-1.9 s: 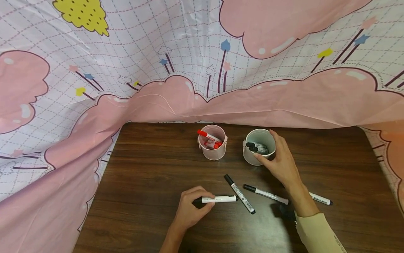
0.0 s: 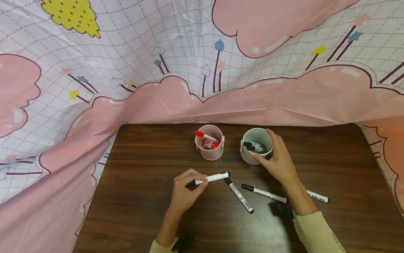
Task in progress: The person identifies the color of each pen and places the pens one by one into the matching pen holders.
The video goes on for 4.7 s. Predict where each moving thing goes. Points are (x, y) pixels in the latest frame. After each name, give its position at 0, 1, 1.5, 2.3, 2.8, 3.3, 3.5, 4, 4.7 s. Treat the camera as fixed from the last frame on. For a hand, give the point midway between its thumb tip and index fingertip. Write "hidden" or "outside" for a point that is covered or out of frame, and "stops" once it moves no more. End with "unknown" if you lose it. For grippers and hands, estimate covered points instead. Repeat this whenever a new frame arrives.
white marker with black cap: (208, 179) (211, 166) (213, 164) (219, 156) (225, 151) (231, 145) (231, 144) (239, 140) (247, 140)
left hand: (210, 180) (209, 168) (209, 165) (217, 158) (222, 153) (229, 145) (231, 144) (239, 140) (246, 140)

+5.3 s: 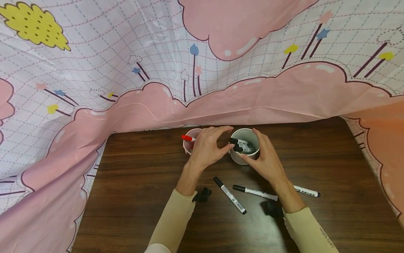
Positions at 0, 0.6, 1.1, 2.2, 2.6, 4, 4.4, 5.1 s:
white marker with black cap: (299, 189) (299, 189) (299, 189) (299, 189) (299, 189) (299, 189) (299, 189) (286, 184)
left hand: (235, 137) (240, 136) (244, 138) (247, 144) (247, 143) (245, 142) stops
right hand: (248, 142) (251, 141) (254, 145) (264, 152) (268, 156) (287, 170) (288, 175) (292, 183)

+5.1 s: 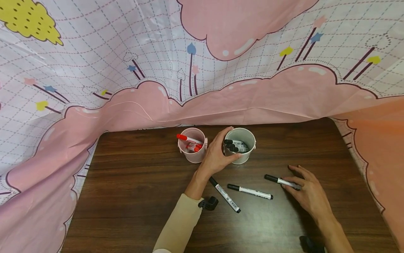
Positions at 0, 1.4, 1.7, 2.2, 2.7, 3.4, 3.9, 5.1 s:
white marker with black cap: (283, 182) (281, 172) (279, 168) (272, 158) (266, 147) (255, 136) (248, 128) (239, 141)
right hand: (284, 182) (284, 174) (282, 170) (275, 159) (268, 149) (256, 137) (249, 129) (250, 127)

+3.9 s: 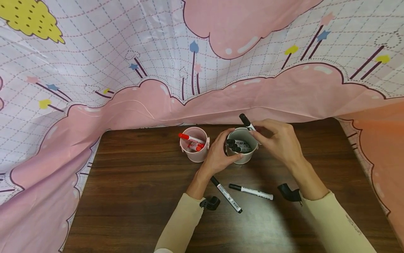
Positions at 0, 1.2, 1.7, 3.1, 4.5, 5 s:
white marker with black cap: (251, 128) (241, 141) stops
right hand: (252, 129) (253, 126) (259, 131) (270, 163) (269, 191) (270, 195)

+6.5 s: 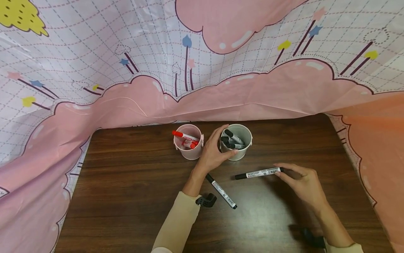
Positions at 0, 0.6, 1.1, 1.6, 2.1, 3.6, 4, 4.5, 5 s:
white marker with black cap: (259, 173) (268, 158) (269, 151) (270, 140) (268, 133) (240, 137) stops
right hand: (278, 169) (286, 153) (288, 145) (289, 133) (286, 126) (266, 114) (268, 118) (266, 131) (267, 140)

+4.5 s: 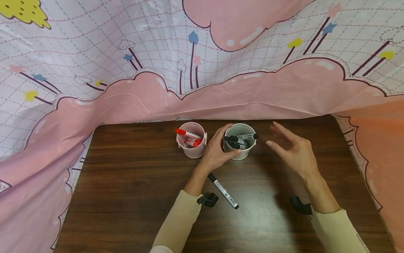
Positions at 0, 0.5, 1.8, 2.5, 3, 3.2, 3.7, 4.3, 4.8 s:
white marker with black cap: (223, 191) (223, 191) (223, 191) (223, 191) (223, 191) (223, 191) (226, 188) (230, 182) (233, 181)
right hand: (272, 133) (273, 141) (250, 173) (240, 186) (235, 196) (233, 199) (237, 194) (246, 185) (251, 182)

